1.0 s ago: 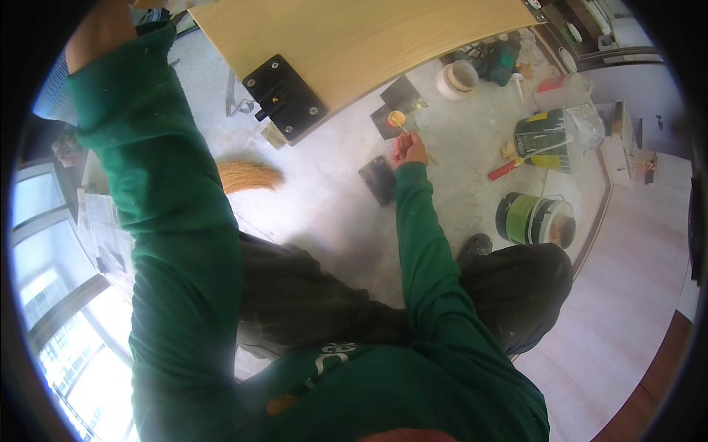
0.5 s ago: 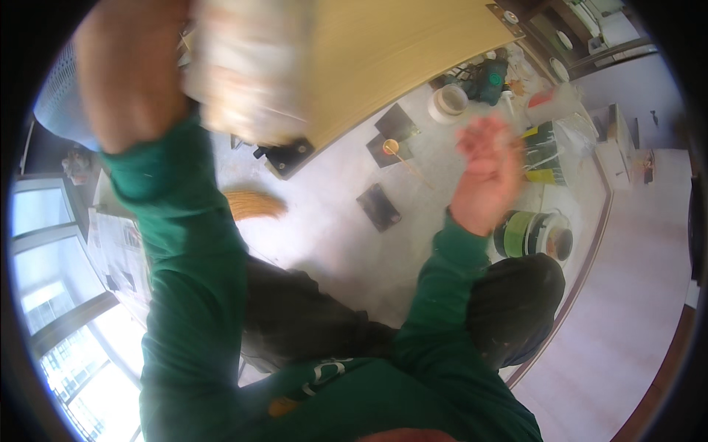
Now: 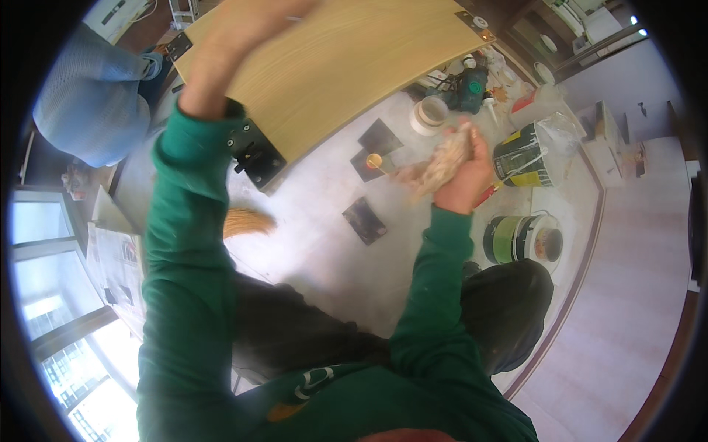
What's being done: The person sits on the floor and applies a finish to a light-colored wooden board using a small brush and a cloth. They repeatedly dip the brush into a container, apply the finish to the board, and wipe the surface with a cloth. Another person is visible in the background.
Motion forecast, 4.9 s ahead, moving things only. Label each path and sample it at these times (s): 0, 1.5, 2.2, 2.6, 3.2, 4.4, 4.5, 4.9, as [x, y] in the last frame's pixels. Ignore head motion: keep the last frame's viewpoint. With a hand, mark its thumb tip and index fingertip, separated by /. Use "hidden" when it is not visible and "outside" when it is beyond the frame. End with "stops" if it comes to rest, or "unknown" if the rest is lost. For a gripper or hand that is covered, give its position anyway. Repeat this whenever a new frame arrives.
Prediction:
stained pale cloth: [442, 164] [378, 140] [338, 180] [311, 205] [410, 194] [529, 173] [526, 146] [520, 82]
left hand: outside [281, 17]/[253, 47] [283, 12]/[257, 48] [286, 12]/[260, 45] [366, 27]/[326, 49] [251, 26]/[236, 51] [254, 33]/[240, 55] [261, 39]/[241, 57]
right hand: [472, 129]/[463, 119] [396, 89]/[396, 96] [347, 122]/[348, 128] [312, 151]/[318, 155] [457, 151]/[427, 130] [536, 102]/[528, 87] [509, 81]/[504, 69] [480, 46]/[478, 40]

